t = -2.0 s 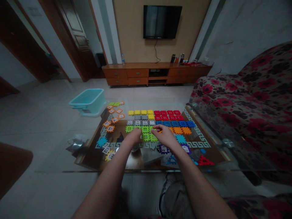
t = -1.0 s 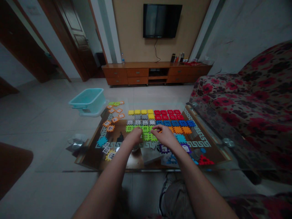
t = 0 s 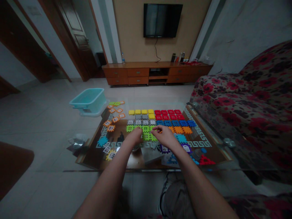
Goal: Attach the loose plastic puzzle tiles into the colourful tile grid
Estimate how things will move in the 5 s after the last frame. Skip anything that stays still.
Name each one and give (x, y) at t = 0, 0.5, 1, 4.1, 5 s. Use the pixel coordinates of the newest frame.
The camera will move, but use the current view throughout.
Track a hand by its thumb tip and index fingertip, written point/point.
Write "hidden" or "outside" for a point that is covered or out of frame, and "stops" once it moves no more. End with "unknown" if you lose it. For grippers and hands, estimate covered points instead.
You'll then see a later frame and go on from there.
lime green puzzle tile: (112, 103) (112, 103) (112, 103) (98, 118) (98, 116)
left hand: (141, 139)/(142, 135) (139, 139)/(142, 134) (128, 137)/(131, 133) (109, 124)/(108, 117) (100, 122)/(101, 123)
right hand: (152, 131)/(152, 131) (152, 131)/(152, 131) (146, 139)/(146, 142) (129, 172)/(130, 167) (129, 172)/(132, 166)

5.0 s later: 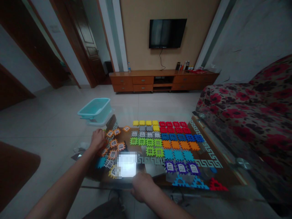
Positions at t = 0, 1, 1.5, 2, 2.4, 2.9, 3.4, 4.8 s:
lime green puzzle tile: (104, 128) (120, 135) (136, 146) (135, 151) (135, 152) (135, 149) (138, 151) (142, 154)
lime green puzzle tile: hidden (122, 136) (139, 147) (142, 151) (147, 149) (145, 149) (145, 150) (145, 155)
left hand: (104, 133)/(106, 134) (117, 135)/(121, 138) (138, 152)/(143, 148) (139, 156)/(141, 150) (135, 152)/(130, 139) (136, 148)/(134, 146) (133, 148)/(136, 145) (139, 153)/(140, 150)
right hand: (132, 192)/(135, 185) (136, 159)/(135, 162) (142, 149)/(142, 149) (141, 152)/(144, 150) (147, 148)/(149, 142) (146, 147)/(148, 142) (146, 147)/(148, 141) (146, 148)/(145, 147)

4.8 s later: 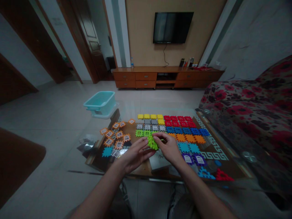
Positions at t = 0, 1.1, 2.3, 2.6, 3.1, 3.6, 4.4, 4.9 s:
lime green puzzle tile: (151, 142) (148, 143) (148, 145) (152, 148) (150, 153) (149, 154) (147, 151) (147, 152)
lime green puzzle tile: (153, 143) (149, 142) (149, 144) (153, 147) (150, 152) (149, 153) (147, 150) (147, 150)
left hand: (148, 141)/(148, 139) (145, 140)/(147, 139) (147, 142)/(146, 141) (142, 147)/(142, 139) (143, 157)/(147, 150) (142, 158)/(144, 152) (140, 153)/(143, 149) (139, 154)/(143, 148)
right hand: (154, 137)/(152, 137) (150, 149)/(149, 138) (152, 151)/(151, 142) (155, 154)/(155, 144) (154, 159)/(153, 149) (152, 159)/(152, 150) (151, 157)/(151, 146) (151, 156)/(151, 146)

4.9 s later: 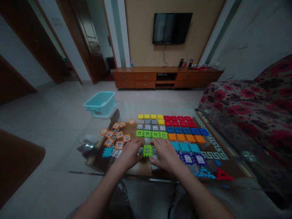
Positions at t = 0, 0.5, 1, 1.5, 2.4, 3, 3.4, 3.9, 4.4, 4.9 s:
lime green puzzle tile: (148, 151) (148, 153) (146, 146) (149, 143) stops
lime green puzzle tile: (148, 150) (148, 152) (146, 146) (148, 142) stops
left hand: (140, 154)/(143, 148) (142, 156)/(144, 150) (140, 149)/(143, 143) (142, 145)/(143, 141) stops
right hand: (152, 156)/(151, 146) (152, 157)/(151, 147) (157, 153)/(156, 145) (160, 149)/(159, 143) (159, 150)/(158, 145) (159, 150)/(158, 145) (159, 151)/(158, 146) (158, 152)/(158, 147) stops

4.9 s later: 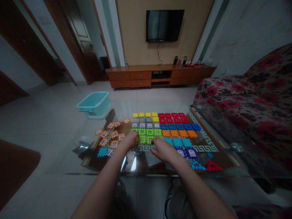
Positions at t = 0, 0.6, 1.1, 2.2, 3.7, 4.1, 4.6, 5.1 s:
orange tile with white window: hidden hidden (117, 159) (117, 159) (127, 134) (136, 136) (141, 140) (140, 141)
left hand: (137, 143)/(138, 138) (137, 143)/(139, 137) (125, 139)/(127, 135) (99, 150)/(94, 148) (131, 136)/(127, 131) (137, 138)/(133, 136) (142, 142)/(138, 140) (142, 142)/(139, 140)
right hand: (152, 149)/(152, 145) (152, 149)/(152, 145) (152, 150)/(152, 147) (148, 161)/(149, 158) (142, 148)/(142, 145) (140, 142)/(141, 142) (143, 137)/(144, 137) (142, 139)/(142, 138)

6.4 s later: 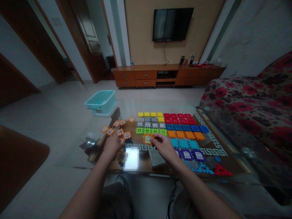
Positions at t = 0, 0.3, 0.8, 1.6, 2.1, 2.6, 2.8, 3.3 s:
orange tile with white window: hidden hidden (131, 133) (140, 139) (141, 139) stops
left hand: (122, 142)/(118, 139) (120, 141)/(116, 136) (135, 139)/(133, 128) (140, 137)/(141, 139) (143, 143)/(146, 138) (145, 144)/(147, 138) (144, 144)/(146, 138) (145, 143)/(144, 137)

